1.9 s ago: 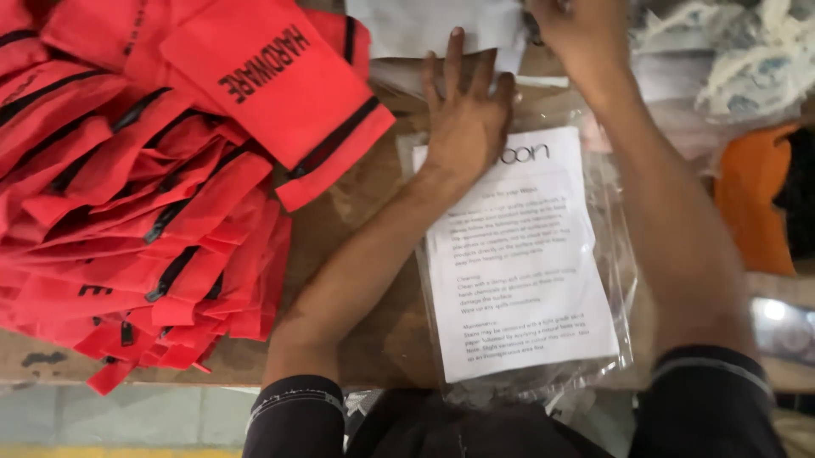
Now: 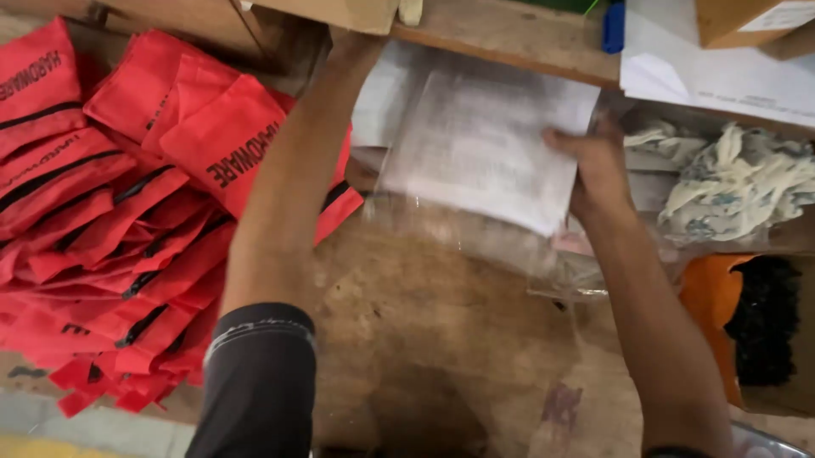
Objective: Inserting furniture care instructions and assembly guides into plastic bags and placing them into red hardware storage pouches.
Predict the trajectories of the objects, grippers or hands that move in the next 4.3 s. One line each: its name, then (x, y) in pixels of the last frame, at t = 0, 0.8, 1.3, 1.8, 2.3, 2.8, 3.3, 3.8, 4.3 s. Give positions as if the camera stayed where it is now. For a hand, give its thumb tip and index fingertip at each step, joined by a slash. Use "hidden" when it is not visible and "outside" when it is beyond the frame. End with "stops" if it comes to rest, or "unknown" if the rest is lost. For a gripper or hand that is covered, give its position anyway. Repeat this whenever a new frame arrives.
care instruction sheets in clear plastic bag: (484, 153) (413, 117) (402, 98) stops
left hand: outside (436, 74)/(391, 31) (440, 294)/(449, 213) (462, 334)/(460, 289) (451, 319)/(454, 288) (578, 323)/(585, 258) (574, 327)/(576, 272) (546, 343)/(556, 292) (523, 380)/(541, 338)
right hand: (546, 137)/(556, 99) (474, 73)/(494, 59) (516, 257)/(526, 221) (647, 322)/(663, 290) (645, 354)/(660, 315) (637, 355)/(648, 326) (636, 329)/(654, 307) (601, 345)/(611, 322) (599, 389)/(598, 377)

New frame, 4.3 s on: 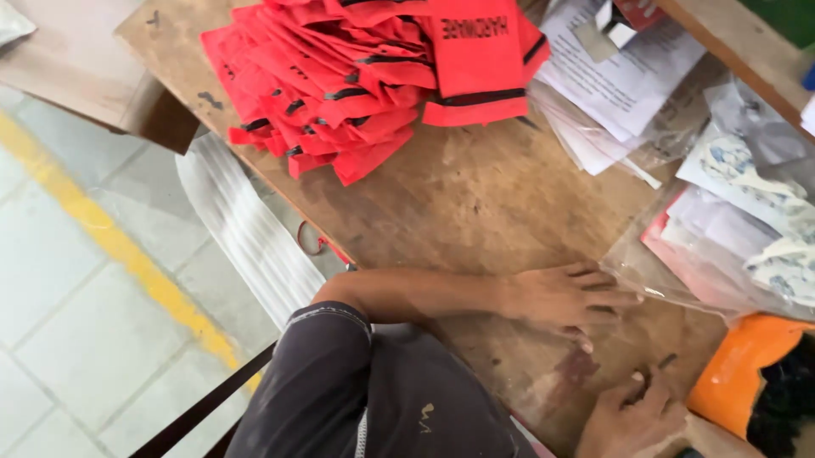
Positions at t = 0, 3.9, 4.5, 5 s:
wrapped stack of red ribbon rolls: hidden (409, 251) (519, 310) (564, 279)
red ribbon strand: hidden (239, 255) (387, 267) (345, 240)
left hand: (581, 348)/(618, 324) (401, 292)/(384, 241) (493, 352)/(514, 271) (408, 254)/(407, 231)
right hand: (640, 390)/(647, 379) (565, 394)/(598, 359) (487, 325)/(507, 276) (543, 286)/(596, 254)

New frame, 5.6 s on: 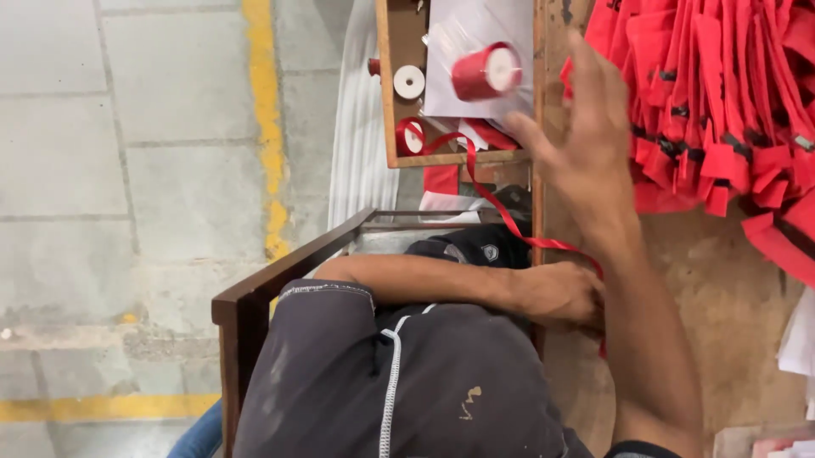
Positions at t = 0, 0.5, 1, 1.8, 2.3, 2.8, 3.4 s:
wooden drawer: (458, 79) (458, 79) (423, 53) hidden hidden hidden hidden
wrapped stack of red ribbon rolls: (486, 73) (410, 25) (410, 25) hidden hidden hidden hidden
red ribbon strand: (522, 237) (581, 287) (527, 313) (593, 350) (681, 449) (679, 407) (709, 391)
left hand: (590, 334)/(609, 336) (582, 303)/(587, 283) (318, 52)/(361, 49) (552, 105)/(577, 83) (658, 434)/outside (657, 400)/(691, 394) (694, 386)/(701, 388)
right hand: (509, 118)/(573, 32) (601, 318)/(593, 304) (606, 424)/(588, 413) (628, 443)/(636, 430) (647, 450)/(675, 455) (698, 449)/(710, 452) (729, 412)/(726, 403)

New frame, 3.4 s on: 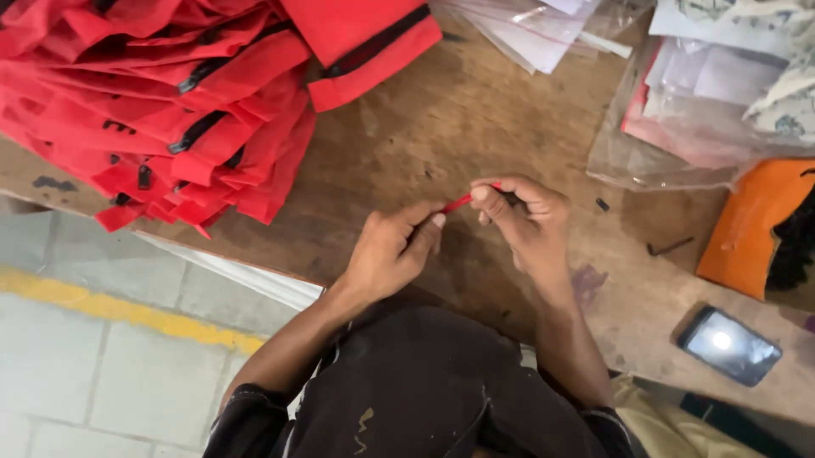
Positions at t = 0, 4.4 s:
red ribbon strand: (456, 204) (534, 222)
left hand: (441, 222)/(451, 210) (520, 228)/(523, 216)
right hand: (481, 192)/(480, 183) (621, 321)/(619, 315)

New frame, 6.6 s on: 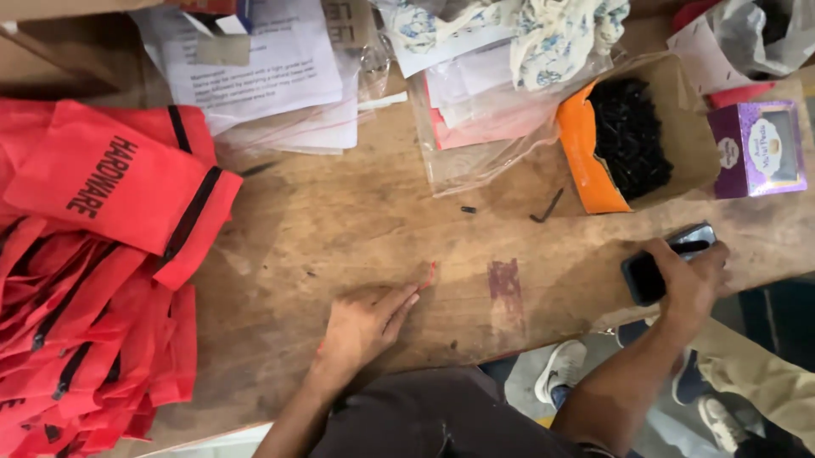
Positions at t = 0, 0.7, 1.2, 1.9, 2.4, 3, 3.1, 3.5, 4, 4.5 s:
red ribbon strand: (427, 277) (437, 279) (440, 279) (448, 276) (440, 294) (403, 322) (399, 317) (455, 306) (501, 275) (517, 318)
black smartphone: (669, 263) (720, 223) (557, 14) (526, 48) (525, 48) (557, 72) stops
red HARDWARE zipper pouch: (125, 184) (125, 184) (125, 184) (125, 184) (125, 184) (218, 163) (266, 161) (424, 183) (483, 184) (466, 187)
red HARDWARE zipper pouch: (159, 130) (159, 130) (159, 130) (159, 130) (159, 130) (249, 150) (264, 153) (321, 166) (370, 155) (370, 155)
left hand: (412, 301)/(413, 288) (421, 306)/(424, 291) (423, 304)/(422, 294) (430, 300)/(430, 290) (431, 306)/(432, 291) (397, 341)/(395, 324) (391, 339)/(389, 323) (440, 320)/(444, 306) (491, 291)/(499, 284) (488, 273)/(491, 233)
right hand: (646, 248)/(718, 243) (704, 235)/(802, 208) (519, 52)/outside (512, 91)/(587, 29) (478, 101)/(503, 56) (316, 162)/(318, 155) (363, 145)/(362, 140) (494, 191)/(495, 189) (542, 274)/(539, 255) (571, 269)/(556, 267)

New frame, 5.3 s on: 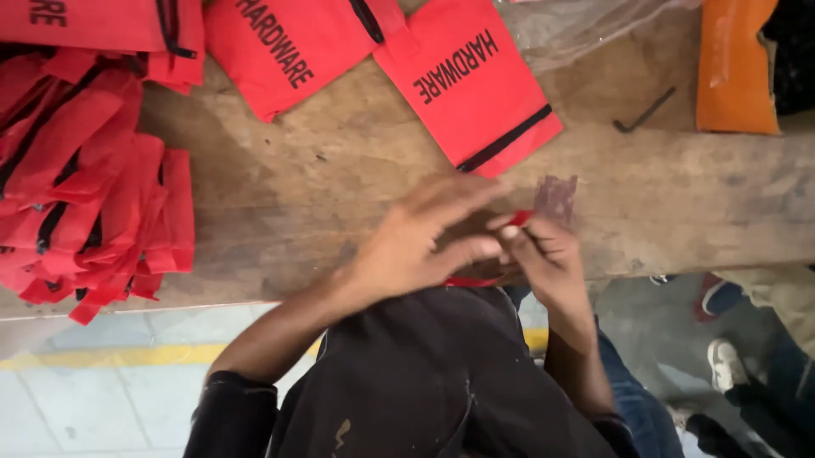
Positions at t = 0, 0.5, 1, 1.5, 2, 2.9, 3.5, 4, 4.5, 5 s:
red ribbon strand: (490, 261) (496, 242) (503, 255) (491, 265) (481, 277) (469, 231) (469, 256) (464, 262) stops
red HARDWARE zipper pouch: (469, 83) (469, 83) (469, 83) (469, 83) (470, 120) (491, 95) (495, 109) (509, 117) (511, 116) (516, 118)
left hand: (484, 237)/(494, 183) (486, 236)/(490, 220) (461, 219)/(454, 225) (487, 254)/(492, 237) (460, 221)/(466, 189) (483, 200)/(489, 187) (489, 225)/(509, 201) (498, 227)/(516, 209) stops
right hand: (509, 234)/(496, 234) (494, 249)/(505, 222) (510, 240)/(514, 231) (499, 244)/(500, 230) (499, 231)/(502, 224) (519, 171)/(514, 164) (530, 181)/(525, 172) (538, 186)/(532, 180) stops

